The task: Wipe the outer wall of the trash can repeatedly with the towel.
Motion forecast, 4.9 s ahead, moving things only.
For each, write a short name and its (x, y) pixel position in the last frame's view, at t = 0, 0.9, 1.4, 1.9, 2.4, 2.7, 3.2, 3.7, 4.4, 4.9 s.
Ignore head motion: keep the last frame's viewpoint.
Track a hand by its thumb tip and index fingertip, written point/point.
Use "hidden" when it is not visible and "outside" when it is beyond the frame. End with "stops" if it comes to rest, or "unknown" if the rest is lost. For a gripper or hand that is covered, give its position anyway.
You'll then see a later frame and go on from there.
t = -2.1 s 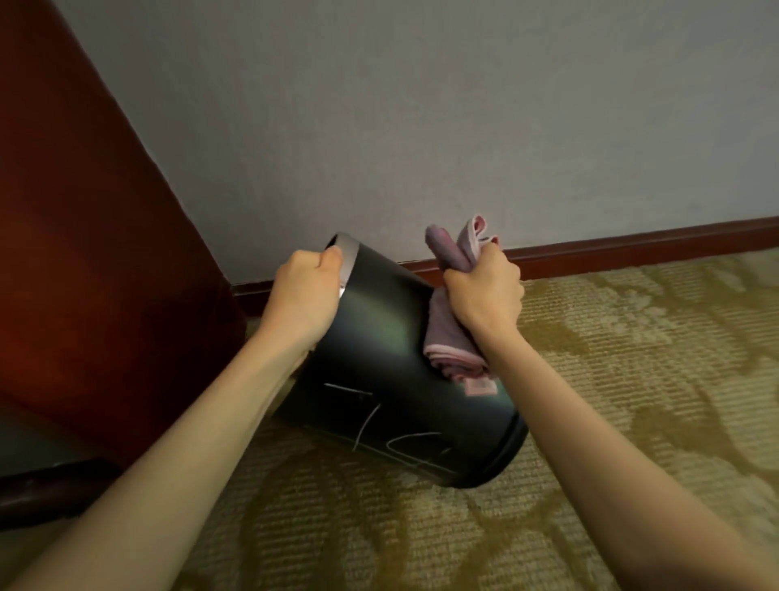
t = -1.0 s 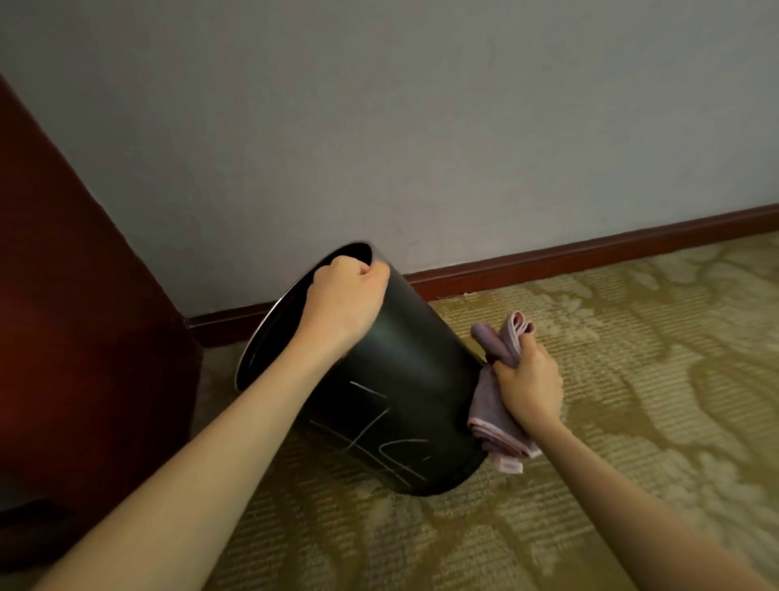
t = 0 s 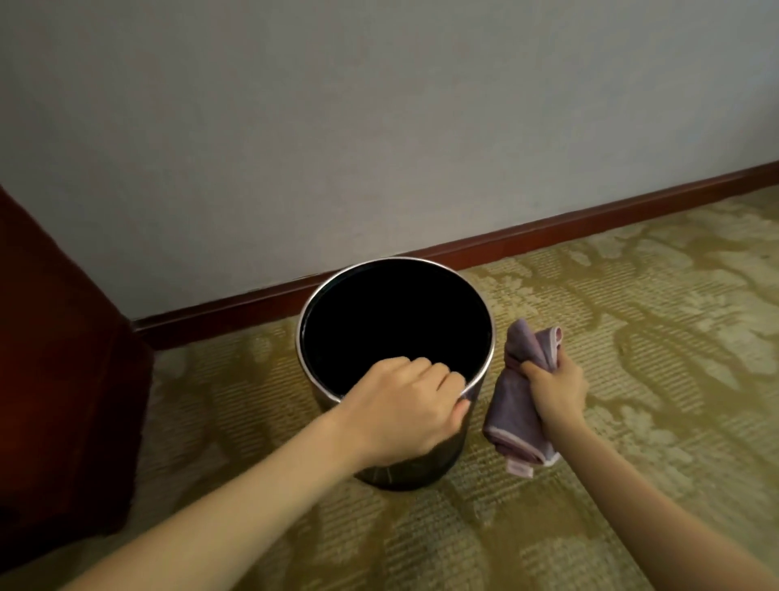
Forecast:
black trash can with silver rim: (397, 363) (352, 375) (277, 361) (252, 360) (263, 348) (261, 344) (263, 332) (263, 340) (259, 340) (275, 338)
purple towel: (519, 396) (496, 396) (401, 366) (374, 359) (378, 309) (373, 315) (334, 343) (344, 299) (310, 303) (327, 310)
left hand: (466, 397)/(442, 398) (388, 325)/(346, 364) (206, 270)/(190, 334) (184, 285)/(176, 347) (202, 286)/(208, 338) (196, 269)/(187, 324) (217, 243)/(195, 290) (201, 258)/(182, 307) (193, 245)/(183, 294) (237, 244)/(217, 289)
right hand: (522, 365)/(531, 354) (504, 359)/(512, 353) (399, 334)/(407, 320) (367, 329)/(381, 321) (360, 283)/(379, 279) (359, 284)/(378, 280) (331, 321)/(349, 310) (323, 266)/(344, 263) (303, 269)/(323, 263) (319, 271)/(338, 268)

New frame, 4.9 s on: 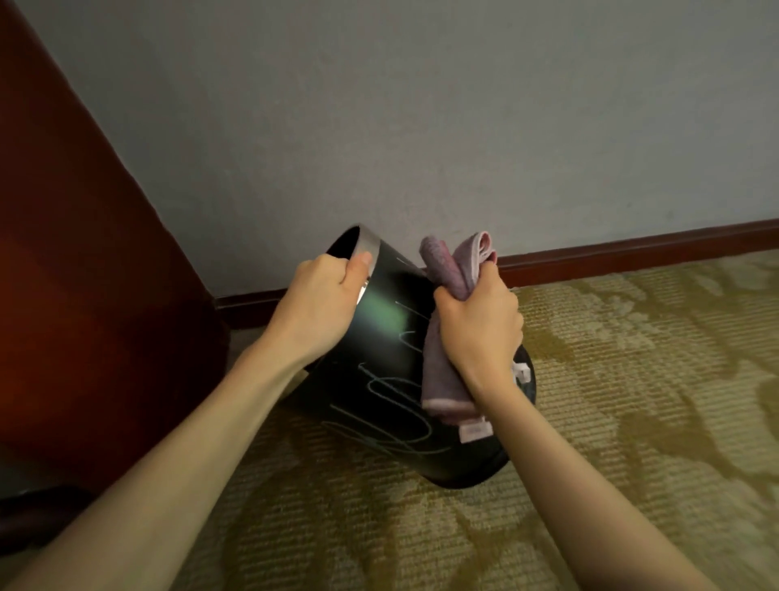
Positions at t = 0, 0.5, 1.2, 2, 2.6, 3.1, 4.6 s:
black trash can with silver rim: (396, 363) (403, 366) (383, 360) (399, 365) (389, 362) (399, 377) (378, 389)
purple towel: (448, 331) (458, 296) (418, 329) (446, 283) (410, 337) (432, 271) (361, 283)
left hand: (363, 245)/(337, 298) (383, 262)/(356, 320) (357, 238)/(330, 287) (392, 260)/(367, 319) (375, 242)/(363, 296) (403, 283)/(390, 343) (312, 268)/(302, 310)
right hand: (444, 284)/(466, 283) (445, 257)/(465, 258) (416, 293)/(444, 284) (428, 241)/(450, 243) (417, 294)/(442, 291) (412, 226)/(432, 228) (351, 232)/(370, 224)

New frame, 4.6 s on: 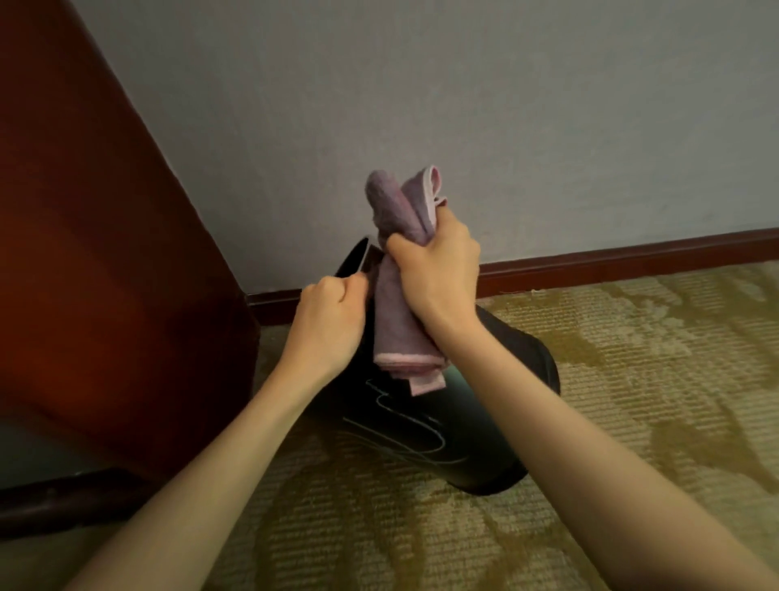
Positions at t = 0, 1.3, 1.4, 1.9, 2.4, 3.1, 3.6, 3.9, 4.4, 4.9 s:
black trash can with silver rim: (416, 388) (532, 394) (555, 407) (578, 420) (564, 432) (415, 378) (408, 366) (405, 372) (395, 375) (407, 372)
purple towel: (399, 283) (660, 432) (694, 444) (686, 480) (676, 487) (514, 401) (491, 376) (492, 325) (483, 356) (460, 351)
left hand: (353, 268)/(344, 309) (656, 354)/(629, 378) (707, 419)/(683, 416) (637, 472)/(586, 464) (648, 459)/(579, 441) (365, 262)/(362, 295) (369, 253)/(362, 285) (345, 273)/(341, 309) (339, 267)/(336, 302) (373, 264)/(366, 296)
right hand: (391, 234)/(410, 226) (681, 392)/(682, 400) (712, 404)/(712, 416) (709, 436)/(711, 447) (695, 437)/(698, 443) (520, 364)/(541, 343) (487, 335)/(506, 326) (481, 288)/(491, 279) (486, 317)/(506, 315) (454, 306)/(474, 302)

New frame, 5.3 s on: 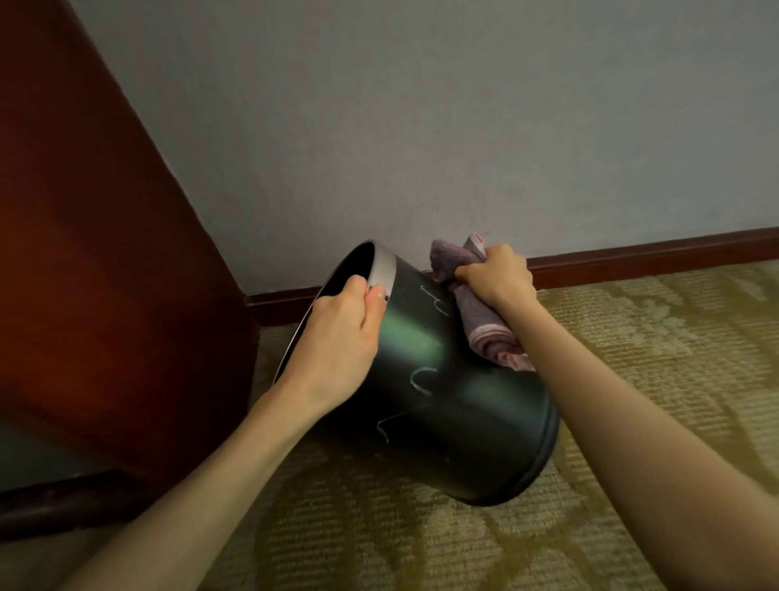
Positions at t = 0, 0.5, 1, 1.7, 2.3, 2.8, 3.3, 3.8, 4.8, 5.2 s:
black trash can with silver rim: (416, 380) (417, 375) (418, 373) (411, 380) (416, 373) (429, 370) (441, 369) (456, 378) (473, 389) (530, 418)
purple towel: (475, 307) (466, 337) (444, 325) (442, 279) (418, 326) (464, 284) (568, 389) (497, 278) (575, 401) (644, 383)
left hand: (380, 280)/(375, 318) (393, 259)/(382, 292) (386, 261)/(375, 294) (386, 279)/(370, 313) (397, 266)/(392, 299) (413, 266)/(406, 301) (422, 253)/(410, 292) (464, 276)/(444, 309) (481, 298)/(450, 324) (632, 396)/(604, 400)
right hand: (456, 268)/(475, 266) (468, 286)/(491, 279) (446, 274)/(468, 268) (426, 238)/(447, 238) (415, 270)/(443, 258) (457, 246)/(475, 232) (561, 349)/(579, 351) (481, 237)/(478, 230) (574, 358)/(579, 355) (640, 346)/(644, 337)

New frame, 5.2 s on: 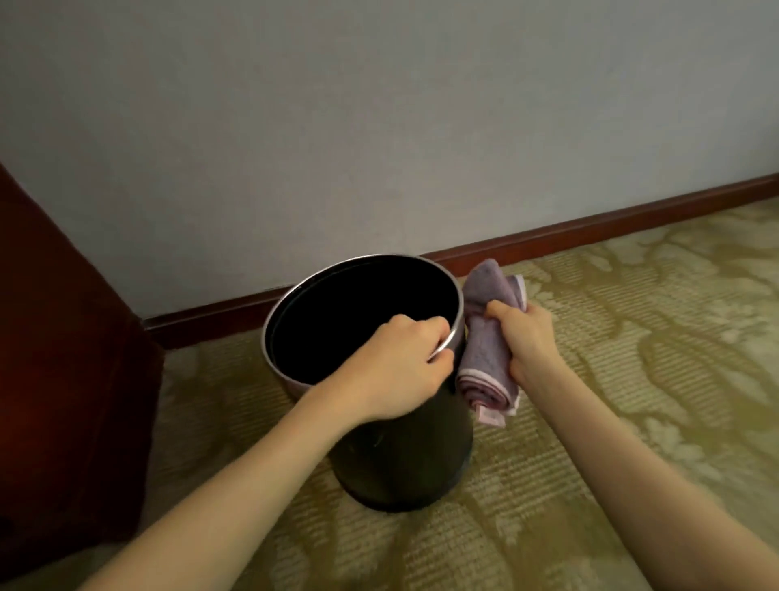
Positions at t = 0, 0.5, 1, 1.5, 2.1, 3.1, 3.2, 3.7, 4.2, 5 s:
black trash can with silver rim: (380, 378) (400, 399) (391, 395) (324, 379) (285, 360) (280, 357) (280, 356) (294, 347) (302, 341) (294, 351)
purple towel: (489, 341) (524, 394) (524, 397) (463, 392) (331, 346) (394, 341) (381, 346) (342, 354) (322, 310) (406, 350)
left hand: (453, 346)/(435, 353) (445, 444)/(417, 436) (387, 435)/(338, 426) (281, 306)/(243, 376) (243, 276)/(229, 338) (194, 273)/(193, 335) (201, 270)/(201, 332) (256, 238)/(243, 289) (266, 244)/(259, 293) (217, 258)/(205, 309)
right hand: (483, 311)/(485, 304) (517, 357)/(519, 352) (519, 355)/(523, 350) (454, 355)/(460, 347) (319, 309)/(345, 293) (392, 306)/(409, 303) (380, 308)/(398, 301) (333, 341)/(354, 324) (311, 273)/(327, 256) (406, 324)/(424, 318)

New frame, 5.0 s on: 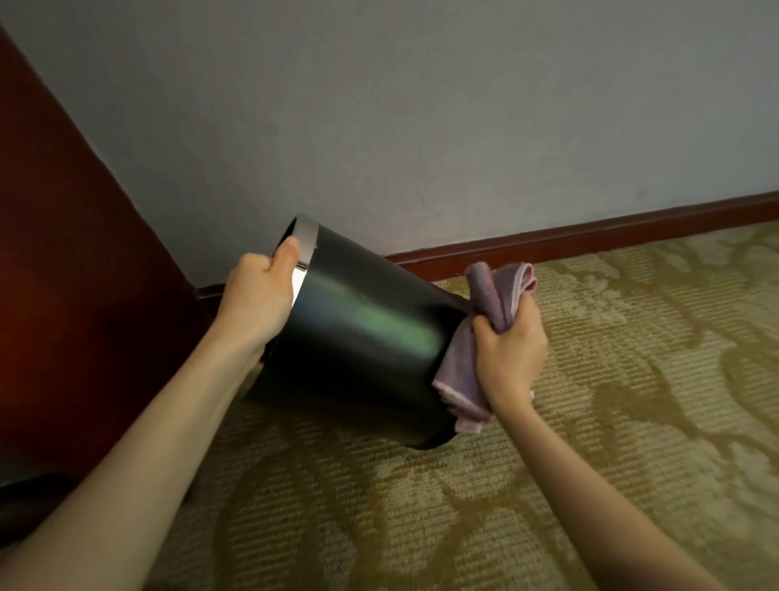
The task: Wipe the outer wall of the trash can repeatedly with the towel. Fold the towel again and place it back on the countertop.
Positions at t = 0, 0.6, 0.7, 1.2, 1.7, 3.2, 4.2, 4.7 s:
black trash can with silver rim: (363, 339) (365, 342) (367, 342) (373, 351) (372, 346) (342, 347) stops
purple towel: (477, 346) (390, 307) (365, 298) (377, 243) (487, 328) (479, 372) (421, 12) hidden
left hand: (290, 233)/(277, 287) (331, 241)/(319, 310) (334, 244)/(333, 304) (332, 251)/(320, 321) (334, 238)/(312, 299) (383, 313)/(387, 316) outside unknown
right hand: (480, 318)/(500, 313) (382, 262)/(396, 247) (358, 253)/(372, 236) (357, 208)/(365, 194) (479, 296)/(488, 280) (477, 339)/(485, 321) (378, 18)/outside unknown

